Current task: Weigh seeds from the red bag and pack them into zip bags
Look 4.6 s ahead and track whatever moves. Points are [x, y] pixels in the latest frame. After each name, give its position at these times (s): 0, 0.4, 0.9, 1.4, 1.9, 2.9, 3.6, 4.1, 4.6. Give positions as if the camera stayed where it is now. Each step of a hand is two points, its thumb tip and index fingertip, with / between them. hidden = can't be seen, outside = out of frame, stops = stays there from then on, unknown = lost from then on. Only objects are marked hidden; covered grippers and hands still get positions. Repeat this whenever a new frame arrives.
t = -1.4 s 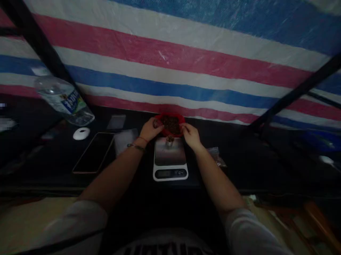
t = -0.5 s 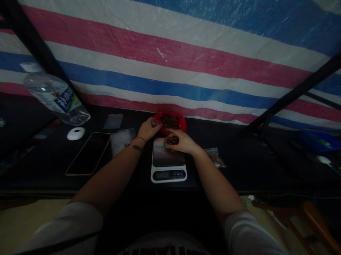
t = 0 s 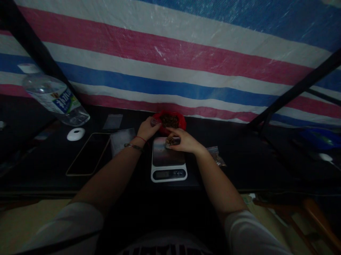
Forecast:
small clear cup: [169, 142] [171, 143] [170, 144] [170, 144] [171, 143] [174, 130] [173, 126] [174, 125] [169, 141]
small clear zip bag: [153, 123] [153, 122] [153, 122] [155, 123] [155, 124] [164, 131] [164, 130] [164, 130] hidden
left hand: [161, 124]/[157, 122] [160, 124]/[157, 121] [161, 124]/[157, 120] [162, 125]/[158, 121] [162, 125]/[158, 121] [171, 136]/[168, 129] [173, 134]/[167, 126] [173, 134]/[168, 126] unknown
right hand: [170, 148]/[165, 129] [171, 151]/[166, 131] [183, 125]/[179, 124] [182, 127]/[177, 125] [170, 151]/[168, 141] [173, 135]/[173, 128] [176, 130]/[176, 117] [176, 131]/[179, 116] [169, 145]/[163, 133]

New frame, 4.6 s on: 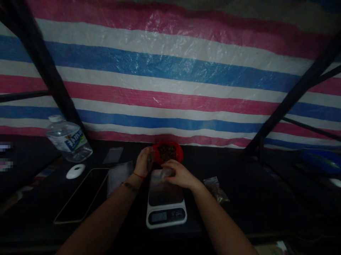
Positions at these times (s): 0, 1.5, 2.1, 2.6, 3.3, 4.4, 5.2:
small clear zip bag: hidden [173, 222] hidden hidden hidden hidden outside
right hand: [167, 179]/[160, 166] [181, 192]/[181, 186] [178, 231]/[176, 224] [181, 222]/[180, 218] [180, 225]/[179, 221] [178, 227]/[183, 233] outside

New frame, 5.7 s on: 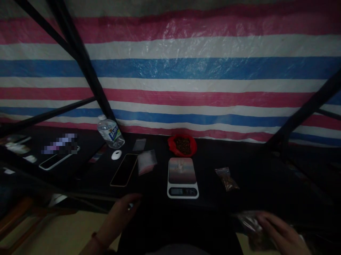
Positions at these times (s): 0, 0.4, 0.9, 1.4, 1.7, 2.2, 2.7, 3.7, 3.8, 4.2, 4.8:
small clear cup: [181, 166] [181, 166] [181, 166] [181, 166] [181, 166] [181, 166] [181, 166] [181, 166] [181, 166] [181, 166] [181, 159]
small clear zip bag: [255, 230] [215, 176] [214, 165] [214, 165] [214, 165] [214, 165] [214, 165] [214, 165] [214, 165] [214, 165] hidden
small clear zip bag: hidden [147, 158] [147, 161] [172, 168] [175, 162] [181, 147] [172, 141] [174, 147] stops
left hand: [139, 201]/[142, 197] [152, 166]/[153, 167] [150, 164]/[150, 162] [178, 169]/[178, 173] [181, 164]/[183, 167] [185, 148]/[183, 154] [174, 145]/[173, 148] [175, 153]/[177, 140] [176, 152]/[176, 140] [177, 152]/[177, 141] [176, 150]/[176, 142]
right hand: [256, 214]/[252, 215] [216, 167]/[213, 162] [194, 170]/[189, 168] [176, 174]/[172, 165] [180, 167]/[175, 167] [185, 148]/[185, 154] [179, 143]/[177, 143] [174, 150]/[173, 147] [175, 148]/[173, 146] [174, 149]/[173, 146] [181, 162]/[177, 156]

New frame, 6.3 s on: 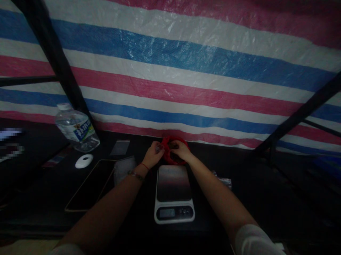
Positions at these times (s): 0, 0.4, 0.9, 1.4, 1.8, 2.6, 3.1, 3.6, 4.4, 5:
small clear cup: [173, 147] [176, 147] [172, 151] [172, 150] [173, 149] [174, 151] [176, 151] [173, 173] stops
left hand: [163, 150]/[161, 146] [162, 148]/[159, 146] [164, 153]/[162, 149] [164, 148]/[160, 147] [162, 147]/[158, 146] [167, 156]/[167, 152] [164, 152]/[162, 146] stops
right hand: [171, 151]/[170, 144] [175, 150]/[175, 144] [171, 158]/[167, 152] [170, 156]/[166, 151] [171, 154]/[172, 147] [173, 157]/[173, 150] [175, 156]/[176, 149] [176, 177]/[173, 161] [175, 158]/[172, 159] [174, 154]/[172, 154]

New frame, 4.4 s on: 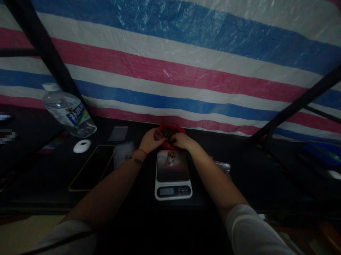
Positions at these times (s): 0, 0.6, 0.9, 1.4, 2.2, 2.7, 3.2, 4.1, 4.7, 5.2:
small clear cup: [171, 157] [171, 157] [171, 157] [171, 157] [171, 157] [171, 157] [171, 157] [171, 157] [172, 157] [180, 143]
small clear zip bag: [158, 135] [158, 135] [158, 135] [158, 135] [158, 135] [158, 135] [157, 136] [156, 134] [160, 137] [165, 142]
left hand: [165, 139]/[161, 131] [164, 138]/[161, 131] [165, 138]/[161, 131] [164, 138]/[161, 130] [163, 138]/[161, 133] [163, 138]/[161, 132] [164, 138]/[161, 133] [162, 137]/[159, 132] [168, 142]/[163, 129] [172, 147]/[170, 139]
right hand: [174, 144]/[170, 145] [173, 140]/[171, 139] [174, 146]/[171, 143] [170, 155]/[168, 155] [165, 139]/[162, 135] [171, 137]/[167, 135] [176, 140]/[171, 136] [188, 137]/[182, 134] [173, 164]/[171, 149] [179, 148]/[178, 138]

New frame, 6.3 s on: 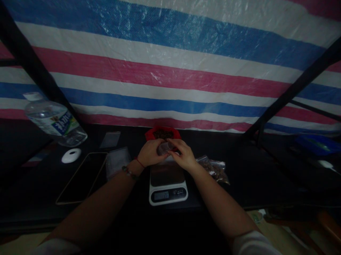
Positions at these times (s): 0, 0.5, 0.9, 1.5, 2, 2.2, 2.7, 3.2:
small clear cup: [167, 147] [175, 142] [170, 137] [161, 141] [163, 139] [165, 136] [162, 136] [162, 136]
small clear zip bag: [160, 149] [153, 141] [147, 137] [148, 139] [145, 138] [144, 137] [147, 138] [148, 139]
left hand: [168, 154]/[166, 144] [162, 143]/[157, 138] [153, 137]/[148, 133] [155, 138]/[151, 137] [153, 136]/[149, 136] [151, 135]/[148, 136] [153, 136]/[150, 136] [154, 137]/[152, 137]
right hand: [169, 151]/[167, 140] [176, 148]/[174, 135] [173, 140]/[167, 134] [162, 144]/[159, 143] [160, 143]/[157, 136] [164, 140]/[162, 132] [164, 139]/[159, 139] [159, 140]/[156, 137]

